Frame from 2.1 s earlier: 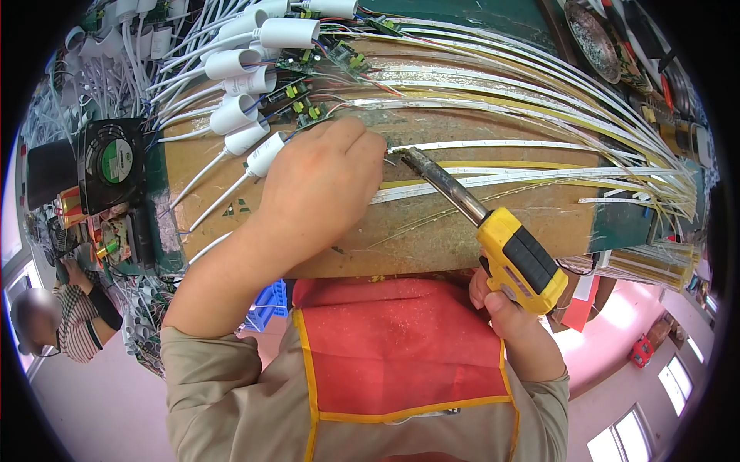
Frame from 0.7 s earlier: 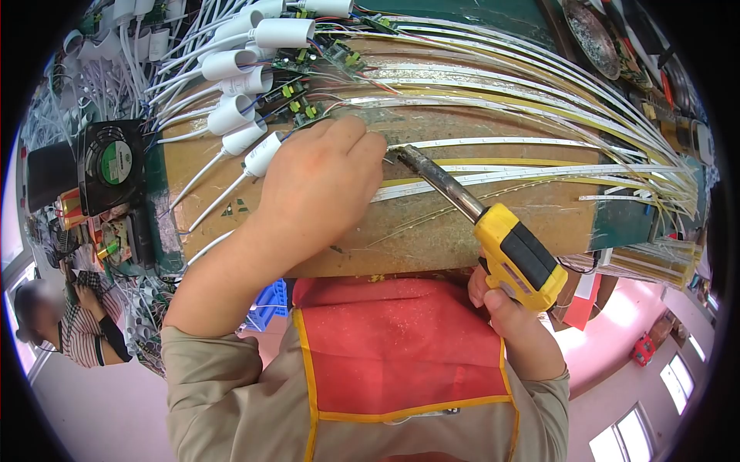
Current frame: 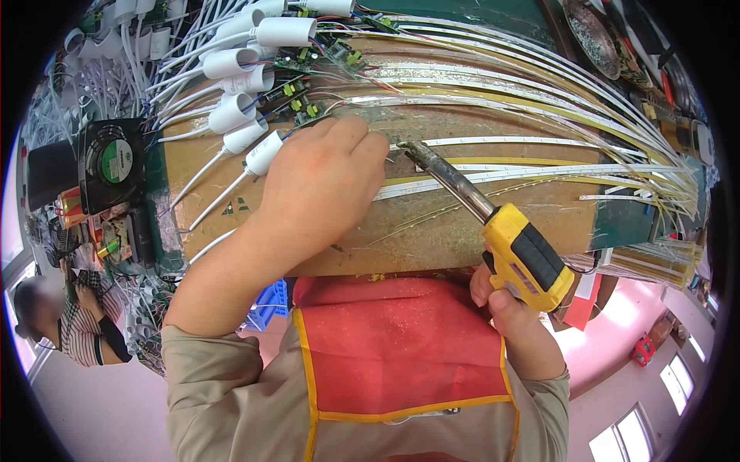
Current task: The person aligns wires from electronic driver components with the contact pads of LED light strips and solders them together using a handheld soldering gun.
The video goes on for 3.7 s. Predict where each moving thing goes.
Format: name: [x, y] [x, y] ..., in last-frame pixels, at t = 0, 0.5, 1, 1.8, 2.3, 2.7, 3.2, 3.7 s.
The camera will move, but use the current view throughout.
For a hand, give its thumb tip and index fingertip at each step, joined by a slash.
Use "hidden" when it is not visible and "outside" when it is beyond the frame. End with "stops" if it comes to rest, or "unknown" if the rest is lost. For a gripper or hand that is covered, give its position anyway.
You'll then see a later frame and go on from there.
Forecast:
yellow soldering gun: [513, 239] [523, 242] [520, 242] [520, 240] [531, 232] [533, 230] [531, 230] [523, 237]
driver with white end cap and cable: [225, 236] [228, 234] [229, 234] [213, 247] [220, 244] [264, 225] [256, 234] hidden
left hand: [366, 157]/[372, 151] [366, 156]/[373, 150] [368, 156]/[374, 149] [379, 165]/[378, 154] [381, 161]/[374, 151] [379, 174]/[382, 160] [378, 175]/[379, 163] [375, 147]/[370, 141]
right hand: [487, 299]/[483, 240] [495, 293]/[497, 284] [490, 292]/[494, 281] [492, 294]/[492, 239] [508, 289]/[503, 233] [510, 286]/[504, 234] [509, 288]/[503, 233] [496, 293]/[493, 237]

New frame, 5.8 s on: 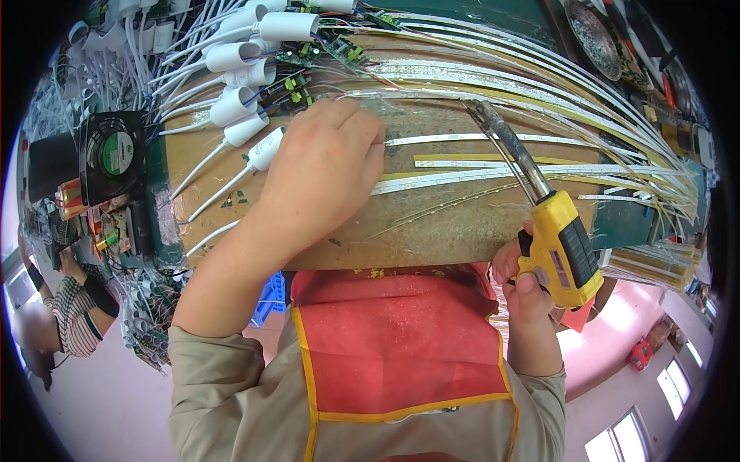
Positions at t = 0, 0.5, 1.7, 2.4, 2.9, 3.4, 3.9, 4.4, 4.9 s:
yellow soldering gun: [558, 229] [559, 229] [601, 215] stops
driver with white end cap and cable: hidden [232, 225] [237, 49] [265, 125] stops
long white LED strip: [526, 137] [526, 137] [503, 107] [489, 113] stops
long white LED strip with yellow back: [541, 159] [541, 159] [541, 159] [541, 159] [541, 159] [528, 160] [530, 152] [526, 157] [526, 157]
right hand: [521, 281]/[516, 213] [520, 283]/[521, 211] [565, 262]/[562, 193] [565, 259]/[561, 192] stops

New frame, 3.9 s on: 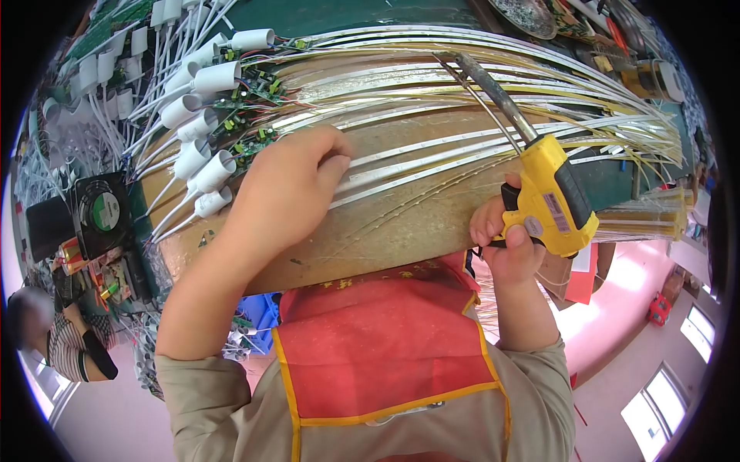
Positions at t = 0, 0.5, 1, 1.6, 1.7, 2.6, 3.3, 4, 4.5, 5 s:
yellow soldering gun: [547, 174] [548, 175] [550, 177] [541, 174] [541, 173] [546, 173] [491, 235] [466, 253] [466, 252] [462, 264]
driver with white end cap and cable: hidden hidden hidden outside outside hidden [223, 255] [236, 244] stops
left hand: [340, 163]/[340, 157] [314, 196]/[309, 187] [328, 221]/[321, 205] outside outside unknown
right hand: [514, 232]/[503, 168] [515, 233]/[502, 168] [516, 232]/[504, 170] [511, 230]/[503, 170] [507, 228]/[502, 170] [513, 231]/[502, 169] [458, 290]/[460, 273] [439, 297]/[439, 279] [437, 299]/[440, 288] [433, 314]/[438, 294]

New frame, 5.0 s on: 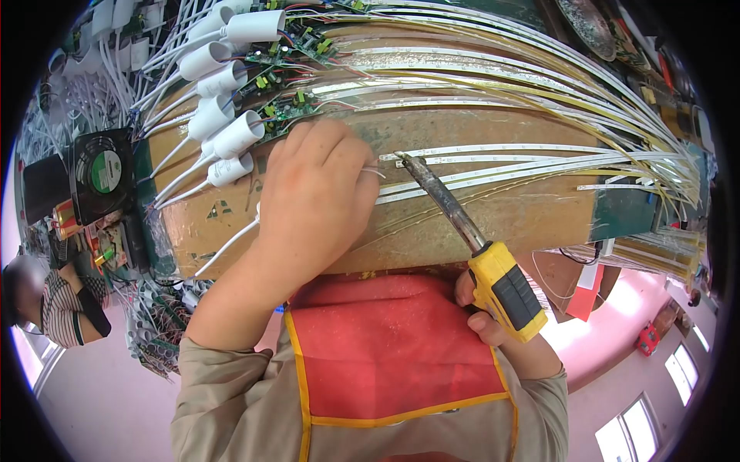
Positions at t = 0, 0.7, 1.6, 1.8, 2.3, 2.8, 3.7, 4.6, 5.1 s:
right hand: [461, 322]/[466, 300] [457, 313]/[467, 304] [458, 308]/[468, 302] [456, 308]/[466, 302] [457, 304]/[465, 299] [463, 311]/[469, 300] [466, 313]/[472, 303] [466, 314]/[472, 302] [460, 310]/[469, 301]

